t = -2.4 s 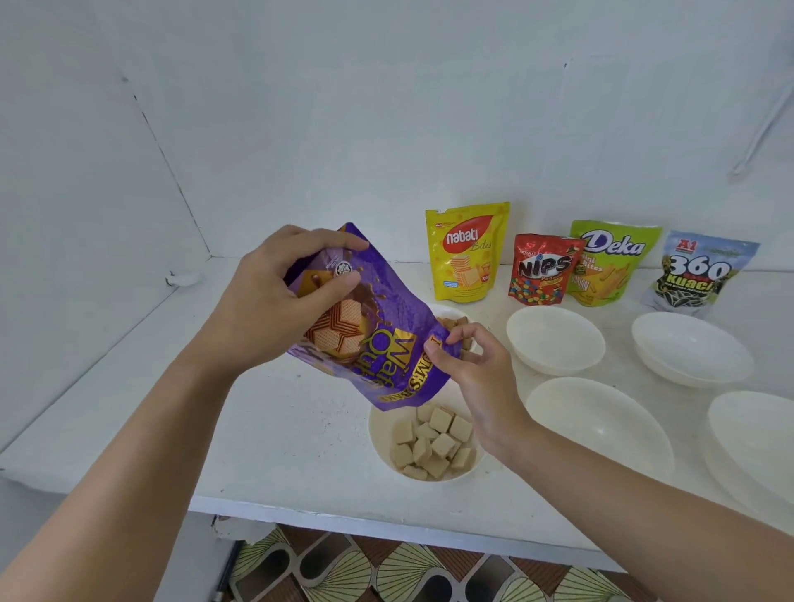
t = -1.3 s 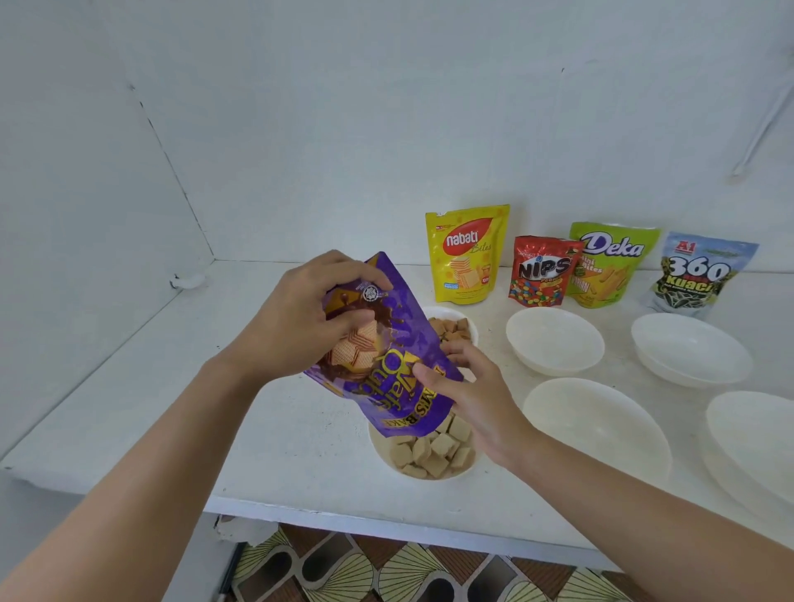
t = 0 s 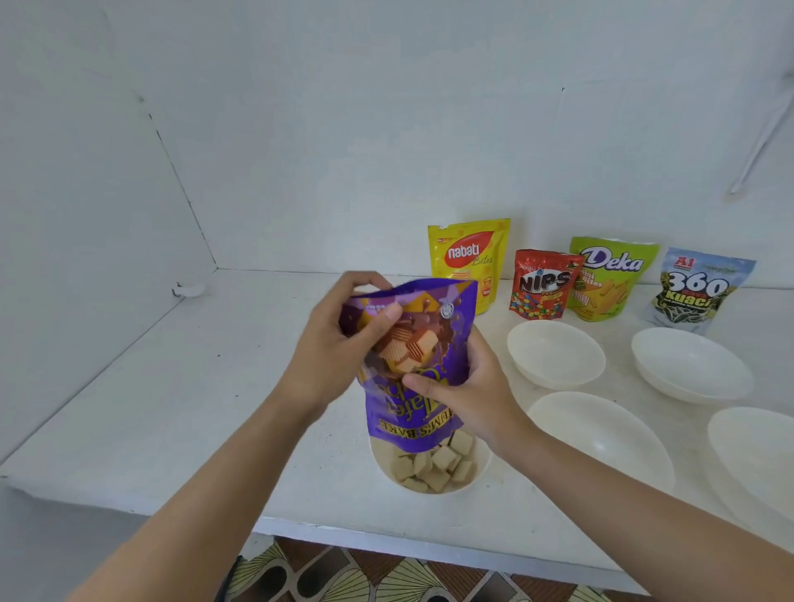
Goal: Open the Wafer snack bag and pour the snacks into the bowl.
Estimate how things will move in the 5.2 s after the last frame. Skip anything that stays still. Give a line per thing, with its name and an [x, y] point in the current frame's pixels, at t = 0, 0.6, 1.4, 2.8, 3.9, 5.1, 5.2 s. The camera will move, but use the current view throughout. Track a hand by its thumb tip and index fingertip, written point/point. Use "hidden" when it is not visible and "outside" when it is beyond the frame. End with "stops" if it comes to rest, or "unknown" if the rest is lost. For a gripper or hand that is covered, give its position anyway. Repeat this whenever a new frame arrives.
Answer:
purple Wafer Qube snack bag: [413, 364] [417, 310] [412, 344] [365, 312] outside outside outside
left hand: [395, 306]/[386, 291] [399, 254]/[370, 221] [388, 308]/[389, 307] [322, 349]/[299, 284] outside outside outside
right hand: [405, 375]/[430, 323] [418, 325]/[445, 278] [416, 357]/[440, 313] [419, 287]/[419, 278] outside outside outside

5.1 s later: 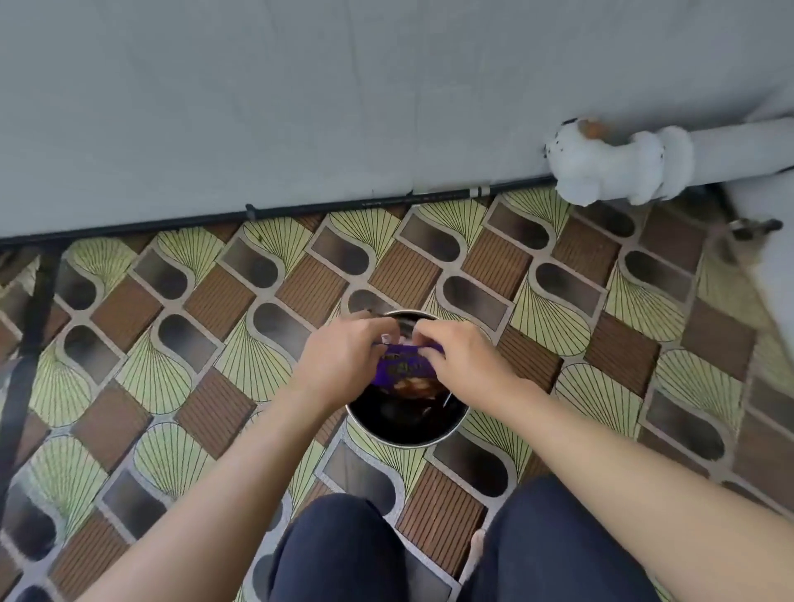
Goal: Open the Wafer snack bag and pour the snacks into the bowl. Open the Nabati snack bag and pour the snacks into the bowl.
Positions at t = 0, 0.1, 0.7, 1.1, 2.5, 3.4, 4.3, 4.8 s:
purple Wafer Qube snack bag: [404, 371] [406, 379] [429, 414] [429, 414] hidden hidden hidden hidden
left hand: [383, 341]/[394, 340] [390, 355]/[398, 346] outside unknown
right hand: [422, 348]/[418, 348] [416, 361]/[416, 358] outside unknown

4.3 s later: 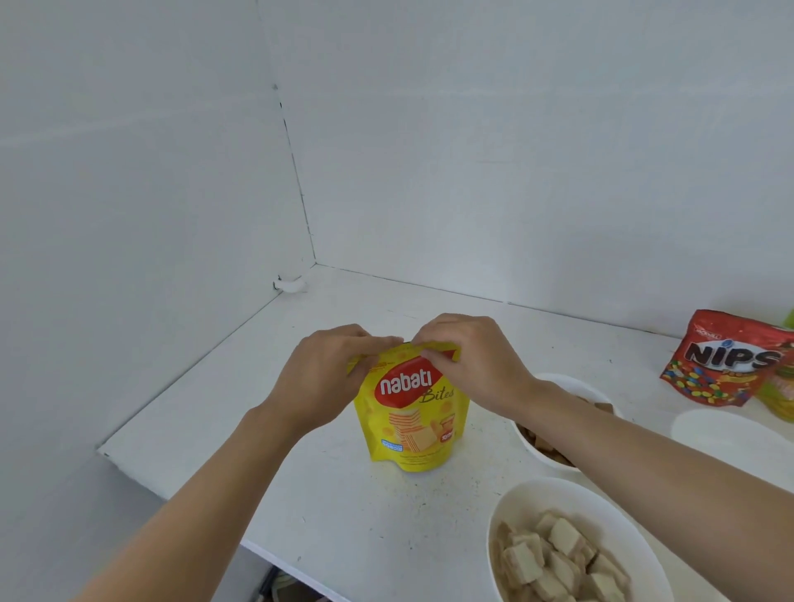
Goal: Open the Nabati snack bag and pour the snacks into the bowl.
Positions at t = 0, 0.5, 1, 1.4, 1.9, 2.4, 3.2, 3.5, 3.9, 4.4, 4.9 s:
yellow Nabati snack bag: [412, 407] [411, 406] [409, 406] [411, 410] [412, 413] [415, 403] [433, 400] [424, 388] [424, 381] [420, 359] [422, 371]
left hand: [375, 353]/[402, 337] [374, 358]/[385, 350] [385, 344]/[388, 353] [396, 344]/[403, 351] [396, 360]/[407, 366] [391, 344]/[387, 355] [410, 358]/[407, 351] [369, 319]/[384, 326] [396, 324]/[400, 334] [402, 305]/[403, 312] [387, 307]/[388, 319]
right hand: [423, 348]/[413, 343] [419, 352]/[416, 353] [405, 354]/[407, 352] [400, 354]/[407, 352] [409, 358]/[413, 359] [420, 353]/[430, 350] [446, 357]/[443, 355] [462, 343]/[451, 342] [446, 342]/[447, 341] [439, 325]/[454, 330] [436, 346]/[455, 343]

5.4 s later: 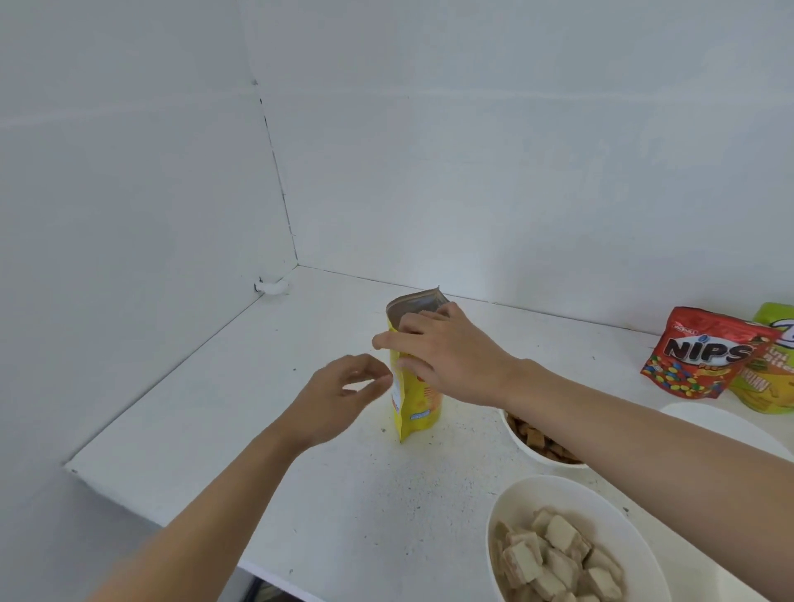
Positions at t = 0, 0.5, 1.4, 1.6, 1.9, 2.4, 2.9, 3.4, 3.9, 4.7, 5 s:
yellow Nabati snack bag: [416, 379] [420, 364] [484, 327] [501, 326] [529, 329] [654, 348] [790, 439] outside outside outside outside
left hand: [388, 376]/[393, 380] [389, 363]/[399, 348] [423, 332]/[428, 311] [437, 323]/[445, 306] [459, 312]/[470, 297] [551, 305]/[571, 292] [659, 370]/[694, 361] [731, 488]/[785, 485] [758, 510]/outside outside outside
right hand: [398, 358]/[382, 346] [395, 294]/[399, 297] [516, 245]/[517, 247] [537, 246]/[550, 235] [567, 278]/[569, 265] [717, 276]/[730, 273] outside outside outside outside outside

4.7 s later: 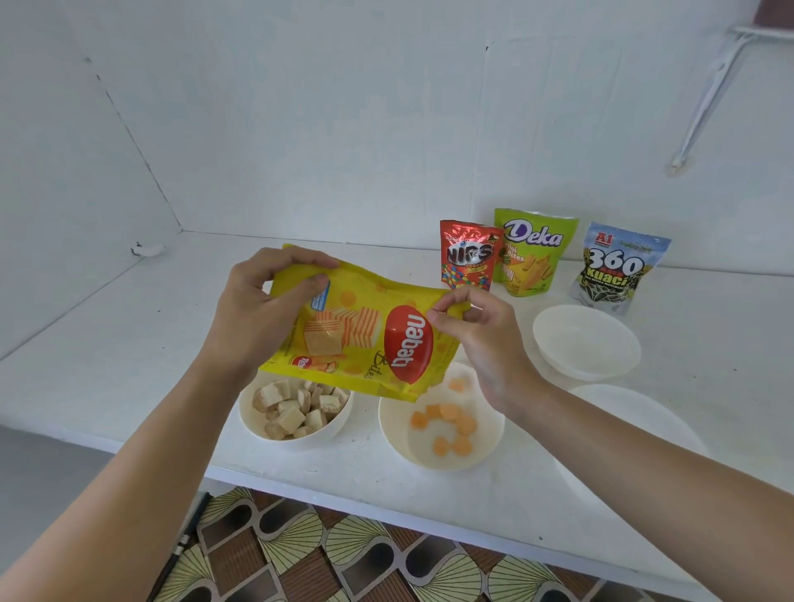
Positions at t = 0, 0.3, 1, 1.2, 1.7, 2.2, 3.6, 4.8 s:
yellow Nabati snack bag: [365, 330] [375, 354] [377, 333] [377, 342] [372, 305] [383, 326] [382, 322] [408, 317]
left hand: [321, 275]/[334, 262] [340, 300]/[354, 287] [351, 268]/[360, 253] [364, 279]/[374, 267] [361, 237]/[375, 220] [386, 259]/[401, 240] [355, 290]/[373, 264] [372, 316]/[350, 298]
right hand: [425, 314]/[435, 313] [432, 338]/[441, 338] [440, 318]/[451, 319] [440, 332]/[449, 334] [442, 302]/[450, 304] [451, 317]/[461, 324] [434, 331]/[475, 305] [447, 256]/[451, 267]

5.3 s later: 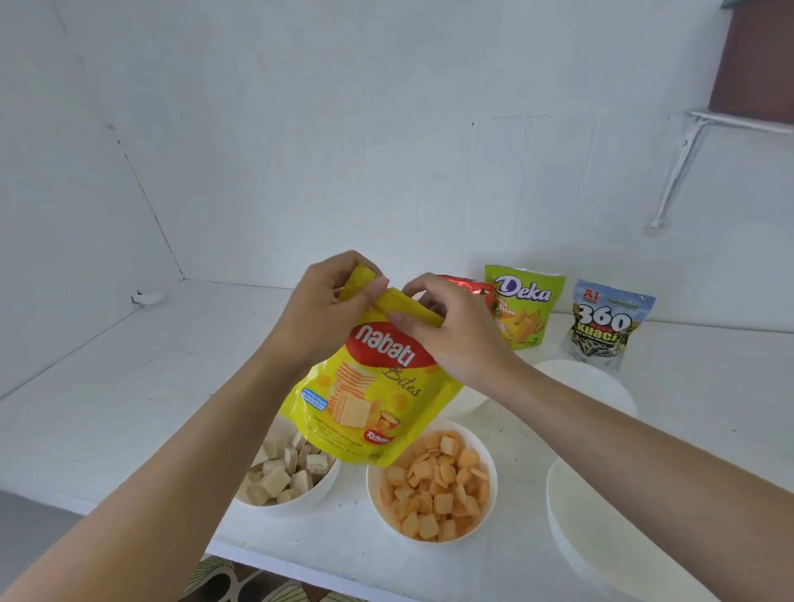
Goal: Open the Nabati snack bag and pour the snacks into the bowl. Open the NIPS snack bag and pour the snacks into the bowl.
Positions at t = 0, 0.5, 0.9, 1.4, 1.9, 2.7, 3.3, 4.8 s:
yellow Nabati snack bag: [376, 375] [249, 362] outside outside outside outside hidden hidden
red NIPS snack bag: [475, 294] [475, 294] [475, 294] [475, 294] [475, 294] [475, 294] [475, 294] [455, 311]
left hand: [384, 277]/[383, 287] [216, 297]/[217, 281] outside outside outside outside [102, 377]/[100, 386] [437, 288]/[445, 283]
right hand: [389, 310]/[398, 300] [294, 303]/[294, 304] [16, 445]/[20, 430] outside outside outside [173, 375]/[177, 378] [474, 299]/[467, 286]

